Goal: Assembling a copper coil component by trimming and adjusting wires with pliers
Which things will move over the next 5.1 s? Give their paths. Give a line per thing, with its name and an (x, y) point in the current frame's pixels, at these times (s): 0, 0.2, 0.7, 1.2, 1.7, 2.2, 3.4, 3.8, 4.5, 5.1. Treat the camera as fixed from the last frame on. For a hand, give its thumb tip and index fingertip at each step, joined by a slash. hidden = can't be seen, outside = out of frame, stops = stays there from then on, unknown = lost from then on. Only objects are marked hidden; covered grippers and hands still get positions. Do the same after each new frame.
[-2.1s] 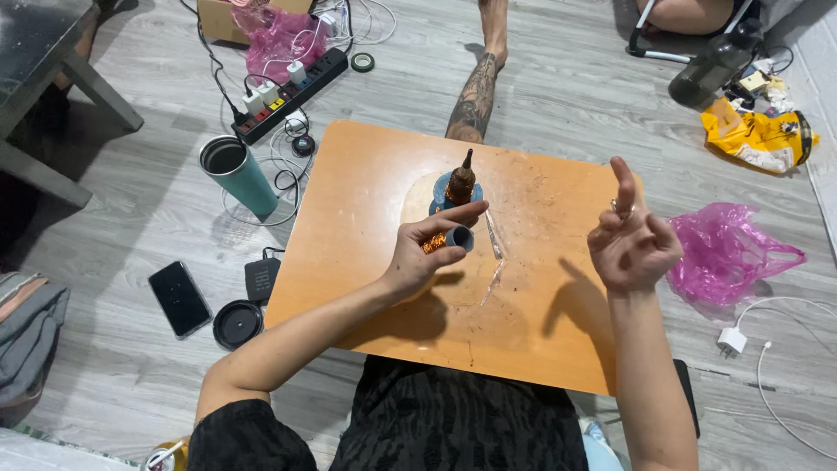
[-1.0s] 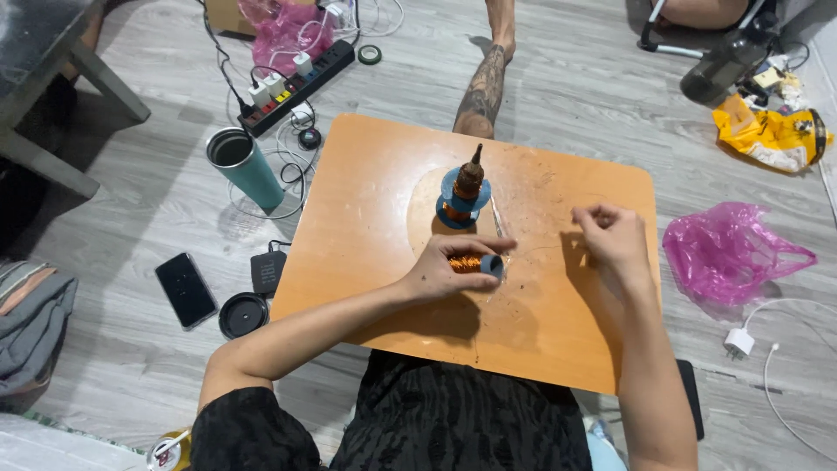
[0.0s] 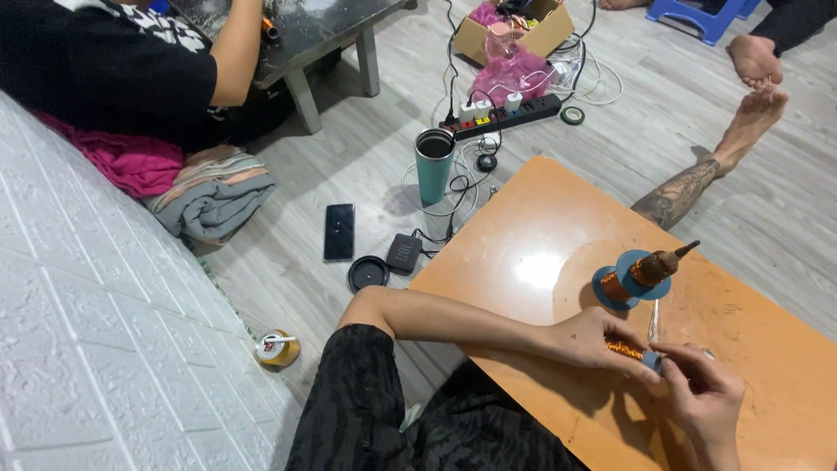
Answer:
gray tube wound with copper wire: (632, 352) (630, 343) (629, 339) (629, 343) (625, 333) (629, 337) (631, 362) (638, 339) (634, 350) (652, 333)
left hand: (642, 380)/(645, 368) (643, 366)/(648, 357) (643, 364)/(650, 350) (644, 360)/(653, 355) (643, 360)/(654, 332) (652, 363)/(649, 320) (622, 378)/(658, 344) (649, 364)/(674, 337) (638, 377)/(664, 342) (642, 343)/(667, 328)
right hand: (667, 366)/(659, 350) (662, 365)/(661, 349) (643, 355)/(658, 321) (641, 361)/(655, 317) (635, 361)/(651, 316) (644, 364)/(670, 316) (666, 365)/(663, 347) (649, 348)/(654, 340) (685, 354)/(666, 346) (655, 371)/(651, 366)

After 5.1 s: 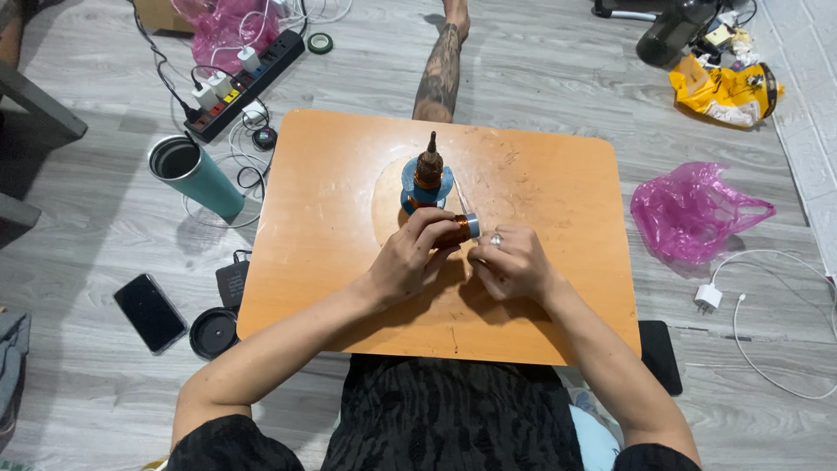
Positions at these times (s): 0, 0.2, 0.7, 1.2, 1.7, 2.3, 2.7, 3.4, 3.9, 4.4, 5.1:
gray tube wound with copper wire: (454, 232) (455, 254) (461, 238) (465, 265) (441, 239) (464, 247) (463, 242) (464, 275) stops
left hand: (454, 243)/(459, 222) (464, 266)/(469, 241) (461, 254)/(463, 241) (471, 277)/(473, 261) (454, 250)/(443, 229) (463, 264)/(475, 221) (450, 249)/(471, 221) (461, 289)/(465, 259) (460, 290)/(462, 258) (459, 291)/(458, 266) (458, 291)/(469, 266)
right hand: (475, 258)/(470, 256) (487, 244)/(476, 246) (474, 249)/(470, 249) (485, 238)/(483, 239) (467, 248)/(465, 253) (480, 237)/(477, 232) (478, 228)/(470, 223) (457, 244)/(448, 238) (464, 245)/(457, 239) (462, 247)/(457, 238) (460, 260)/(460, 238)

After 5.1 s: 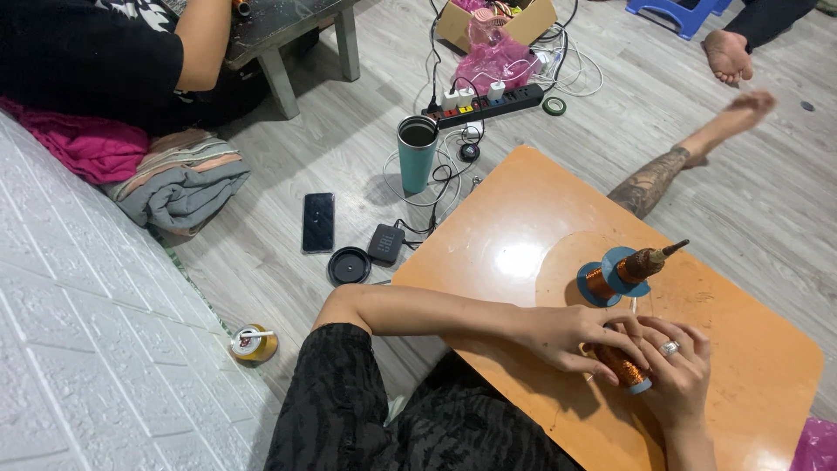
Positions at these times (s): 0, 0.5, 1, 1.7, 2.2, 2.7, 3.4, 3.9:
gray tube wound with copper wire: (624, 366) (617, 366) (609, 342) (634, 327) (652, 333) (701, 333) (706, 328) (713, 316)
blue wire spool with pointed spindle: (621, 273) (621, 273) (621, 273) (621, 273) (621, 273) (627, 288) (630, 292) (622, 290)
left hand: (608, 379)/(640, 366) (609, 367)/(630, 368) (615, 351)/(629, 333) (617, 346)/(623, 331) (631, 357)/(642, 314) (641, 319)/(650, 253) (637, 315)/(652, 268) (617, 306)/(651, 267)
right hand: (612, 352)/(626, 333) (636, 334)/(636, 332) (634, 342)/(632, 334) (642, 355)/(682, 308) (629, 353)/(669, 320) (682, 349)/(719, 321) (698, 345)/(727, 322) (705, 324)/(725, 310)

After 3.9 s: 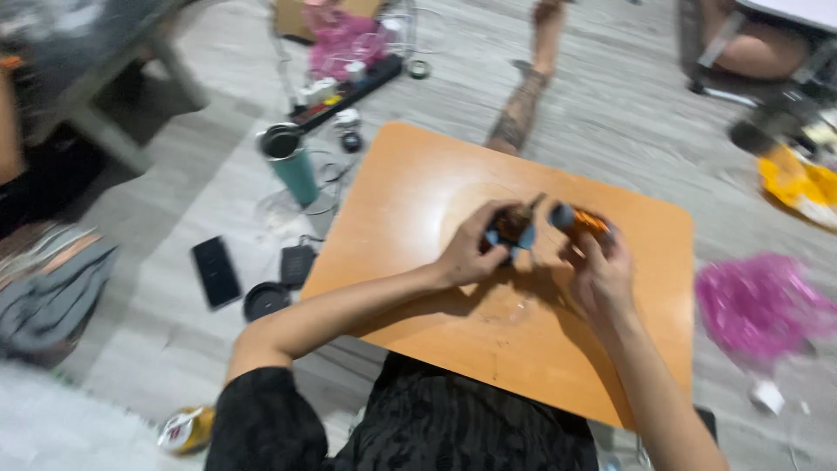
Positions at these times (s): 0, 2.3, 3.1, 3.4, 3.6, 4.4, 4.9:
gray tube wound with copper wire: (583, 224) hidden (540, 255) (541, 255) (532, 245) (536, 270) (513, 228)
blue wire spool with pointed spindle: (509, 229) (478, 182) (494, 180) stops
left hand: (507, 246)/(520, 202) (473, 186)/(454, 139) (539, 264)/(558, 242) (539, 263)/(554, 235) (534, 259)/(544, 226) (533, 288)/(547, 255) (527, 238)/(529, 209)

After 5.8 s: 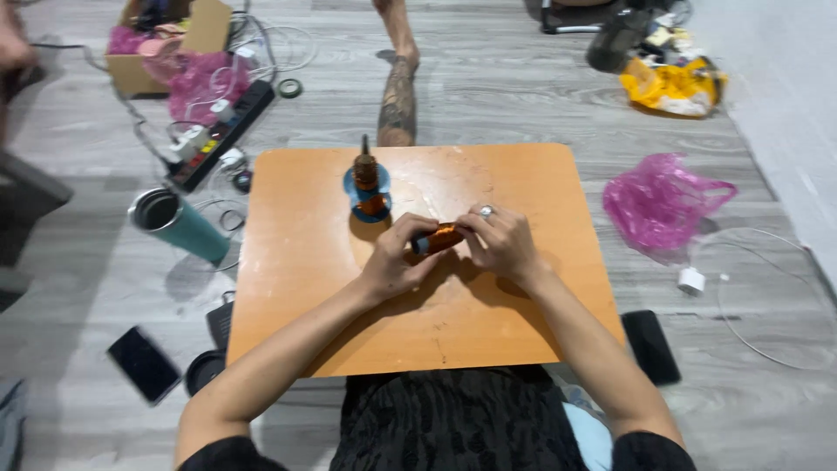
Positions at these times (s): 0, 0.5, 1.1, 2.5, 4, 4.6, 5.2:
gray tube wound with copper wire: (438, 238) (424, 225) (445, 246) (419, 238) (449, 260) (417, 246) (415, 242)
left hand: (449, 254)/(439, 229) (435, 238)/(414, 219) (457, 261)/(446, 222) (438, 242)/(421, 224) (452, 274)/(444, 256) (435, 250)/(421, 239) (433, 251)/(423, 226)
right hand: (458, 226)/(457, 222) (443, 249)/(441, 248) (461, 218)/(463, 219) (446, 236)/(447, 236) (440, 254)/(434, 235) (436, 250)/(431, 244) (445, 247)/(439, 242)

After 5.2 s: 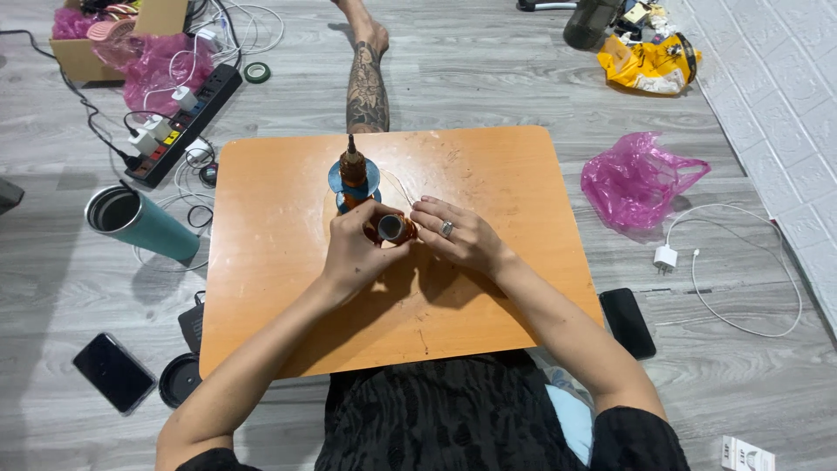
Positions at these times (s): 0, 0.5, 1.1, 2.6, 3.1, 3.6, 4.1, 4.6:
gray tube wound with copper wire: (395, 230) (418, 236) (407, 237) stops
left hand: (414, 239)/(402, 214) (420, 242)/(417, 205) (420, 245)/(414, 210) stops
right hand: (425, 234)/(419, 230) (432, 228)/(420, 223) (423, 228)/(410, 226) (425, 228)/(411, 224) (493, 346)/(507, 343) (465, 417)/(468, 415) (372, 432)/(377, 416) unknown

